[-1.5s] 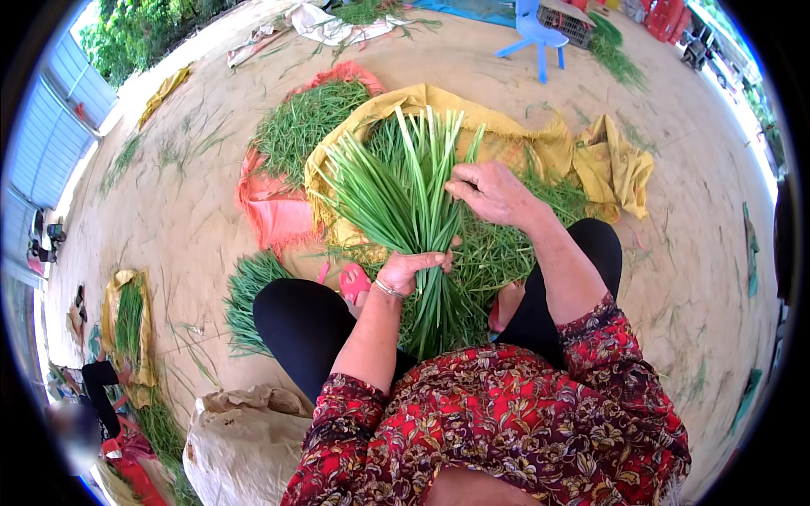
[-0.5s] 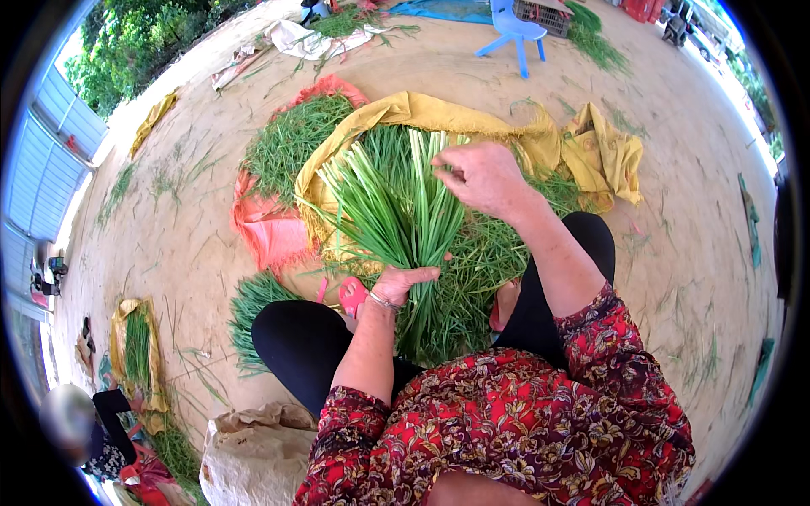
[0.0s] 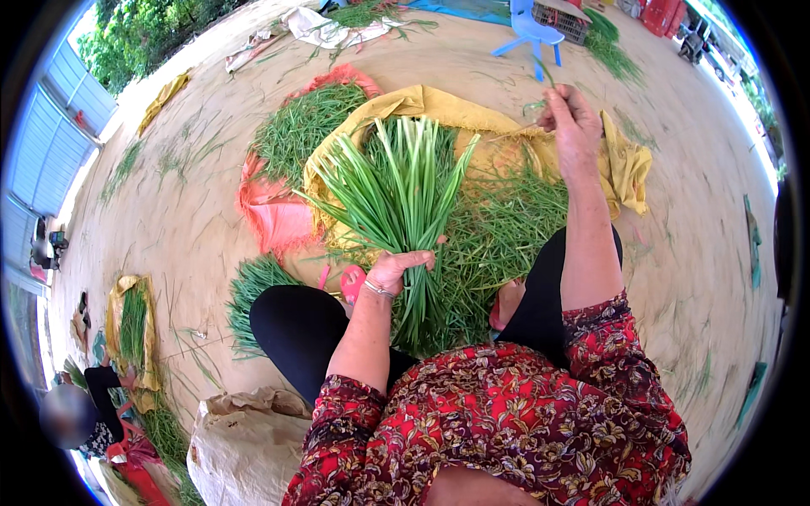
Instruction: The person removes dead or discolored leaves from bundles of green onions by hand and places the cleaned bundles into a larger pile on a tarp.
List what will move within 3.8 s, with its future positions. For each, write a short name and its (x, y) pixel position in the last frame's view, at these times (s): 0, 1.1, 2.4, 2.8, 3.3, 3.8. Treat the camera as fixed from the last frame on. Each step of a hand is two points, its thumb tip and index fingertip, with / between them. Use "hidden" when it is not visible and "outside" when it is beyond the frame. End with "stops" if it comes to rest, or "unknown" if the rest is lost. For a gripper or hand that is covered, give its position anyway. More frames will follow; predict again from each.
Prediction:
left hand: (430, 255)/(433, 234) (427, 269)/(447, 245) (433, 259)/(439, 235) (426, 256)/(443, 231) (420, 249)/(436, 223) (426, 233)/(428, 214)
right hand: (542, 94)/(539, 92) (440, 189)/(448, 184) (442, 196)/(454, 189) (453, 207)/(456, 210) (447, 217)/(458, 212) (486, 194)/(490, 184)

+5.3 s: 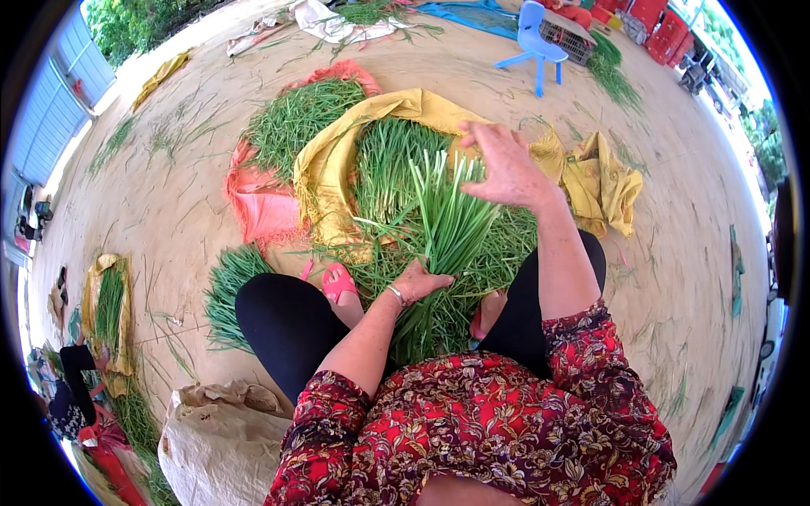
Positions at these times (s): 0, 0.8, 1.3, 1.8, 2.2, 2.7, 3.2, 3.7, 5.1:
bundle of green onions: (443, 247) (459, 258) (457, 251) (453, 253) (445, 237) (403, 217) (392, 207) (416, 213) (447, 255)
left hand: (455, 281)/(450, 260) (453, 294)/(449, 268) (445, 290)/(440, 262) (438, 284)/(436, 252) (444, 271)/(439, 238) (422, 250)/(435, 230) (416, 237)/(424, 215) (447, 254)/(449, 248) (457, 297)/(437, 237)
right hand: (472, 178)/(468, 130) (466, 193)/(456, 122) (491, 151)/(485, 128) (456, 193)/(458, 178) (507, 130)/(503, 128) (522, 170)/(532, 159) (523, 167)/(508, 203) (538, 169)/(468, 141) (470, 176)/(469, 174)

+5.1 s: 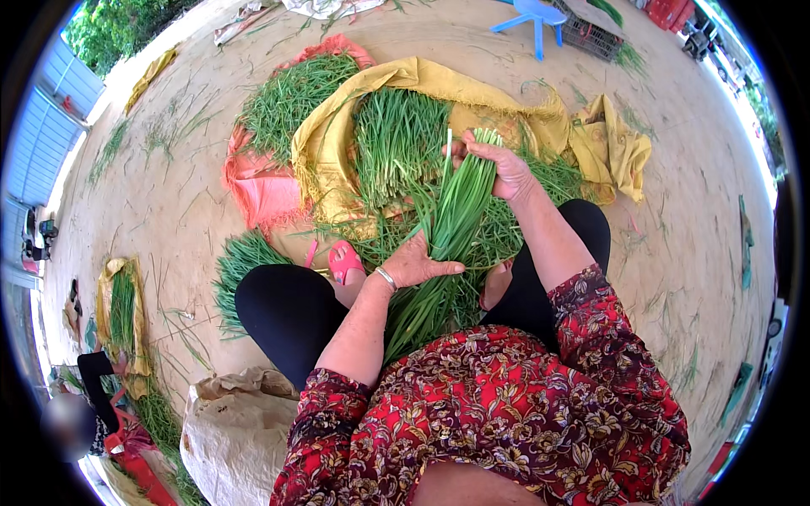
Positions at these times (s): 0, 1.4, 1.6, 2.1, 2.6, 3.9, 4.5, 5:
bundle of green onions: (451, 228) (492, 234) (475, 230) (470, 237) (469, 238) (500, 183) (513, 180) (517, 176)
left hand: (464, 272)/(440, 209) (411, 209)/(418, 192) (430, 231)/(442, 209) (440, 232)/(450, 222) (442, 238)/(453, 235) (422, 156)/(431, 156) (459, 204)/(465, 189) (474, 188)/(473, 181)
right hand: (470, 144)/(469, 141) (481, 149)/(466, 150) (469, 143)/(454, 141) (471, 146)/(453, 154) (482, 145)/(471, 154) (579, 93)/(570, 95) (602, 94)/(597, 102) (594, 93)/(588, 99)

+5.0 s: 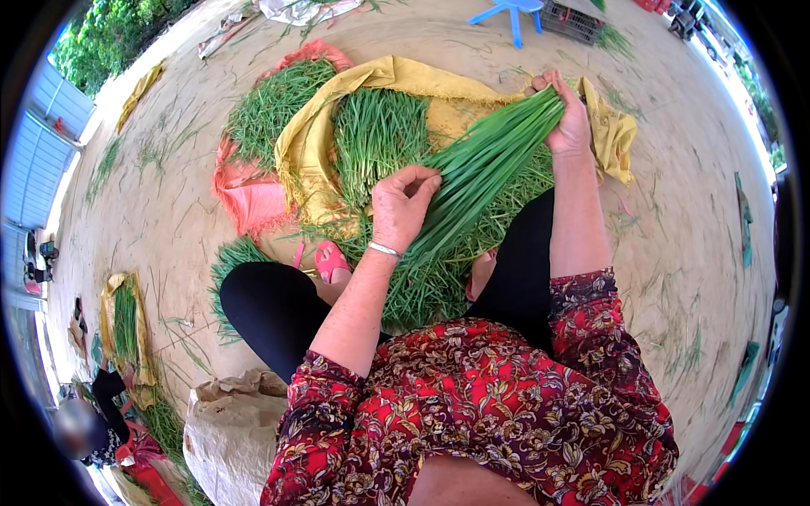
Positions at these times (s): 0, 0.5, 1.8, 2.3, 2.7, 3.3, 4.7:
bundle of green onions: (481, 164) (490, 137) (476, 128) (483, 113) (478, 115) (477, 115) (376, 182)
left hand: (436, 180)/(436, 172) (408, 236)/(418, 239) (383, 187)/(383, 181) (389, 258)/(393, 254) (437, 189)/(437, 176) (420, 247)/(437, 237) (405, 276)/(408, 260)
right hand: (556, 73)/(550, 80) (588, 89)/(581, 91) (587, 101)/(580, 96) (592, 107)/(587, 101) (586, 103)/(579, 97) (577, 73)/(571, 72) (403, 181)/(405, 166)

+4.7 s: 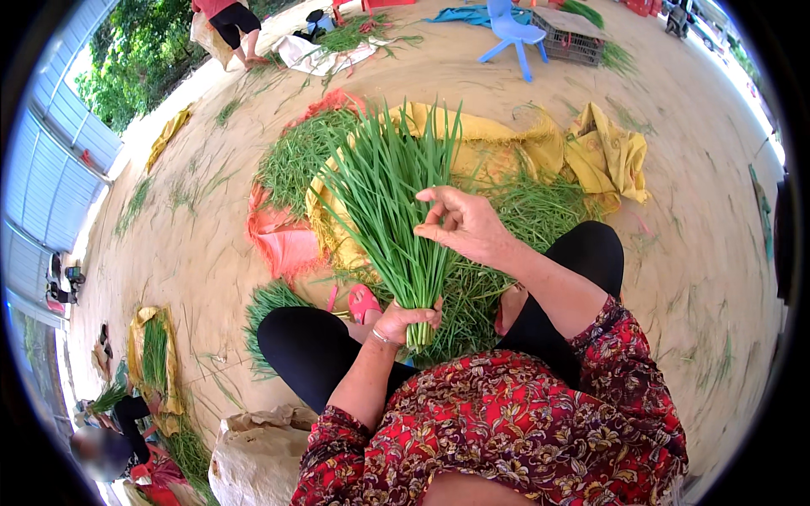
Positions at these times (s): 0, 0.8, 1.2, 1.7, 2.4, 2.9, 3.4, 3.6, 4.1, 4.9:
bundle of green onions: (402, 228) (406, 232) (400, 228) (408, 231) (416, 233) (418, 233) (424, 239) (421, 237) (419, 228) (433, 237)
left hand: (433, 313)/(435, 298) (434, 318)/(436, 307) (428, 316)/(431, 305) (433, 324)/(437, 308) (432, 333)/(443, 317) (433, 332)/(441, 320) (435, 335)/(445, 316) (438, 329)/(444, 315) (440, 323)/(441, 301) (443, 332)/(448, 309)
right hand: (426, 227)/(427, 213) (435, 218)/(441, 216) (457, 170)/(453, 172) (468, 159)/(474, 176) (441, 205)/(448, 194) (492, 137)/(498, 127) (426, 210)/(433, 207) (433, 208)/(442, 209) (463, 151)/(454, 144) (449, 191)/(466, 191)

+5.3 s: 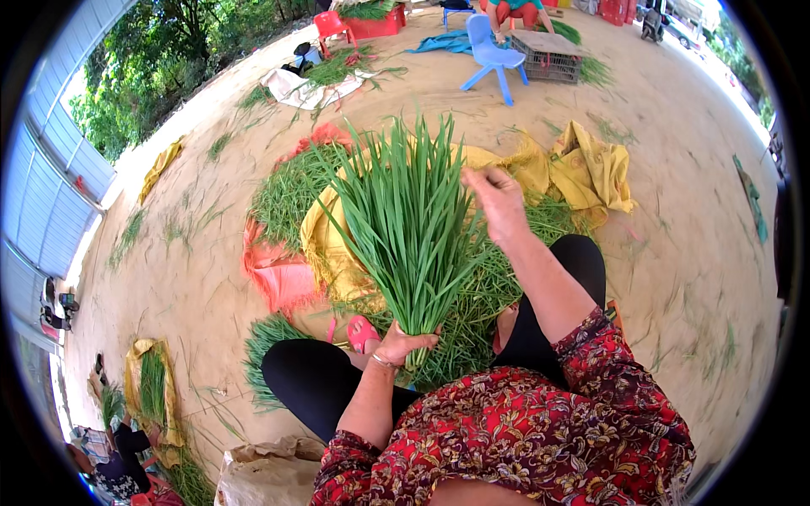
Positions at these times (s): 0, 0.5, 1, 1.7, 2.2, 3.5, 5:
bundle of green onions: (410, 243) (441, 255) (450, 255) (475, 271) (479, 277) (322, 381) (329, 370)
left hand: (438, 341)/(437, 319) (445, 358)/(448, 338) (443, 363)/(447, 342) (445, 370)/(452, 355) (445, 372)/(453, 355) (294, 449)/(292, 428) (294, 445)/(287, 423)
right hand: (470, 167)/(476, 183) (510, 134)/(508, 129) (512, 142)/(504, 153) (498, 145)/(489, 149) (488, 170)/(482, 176) (415, 272)/(423, 270) (426, 316)/(427, 320)

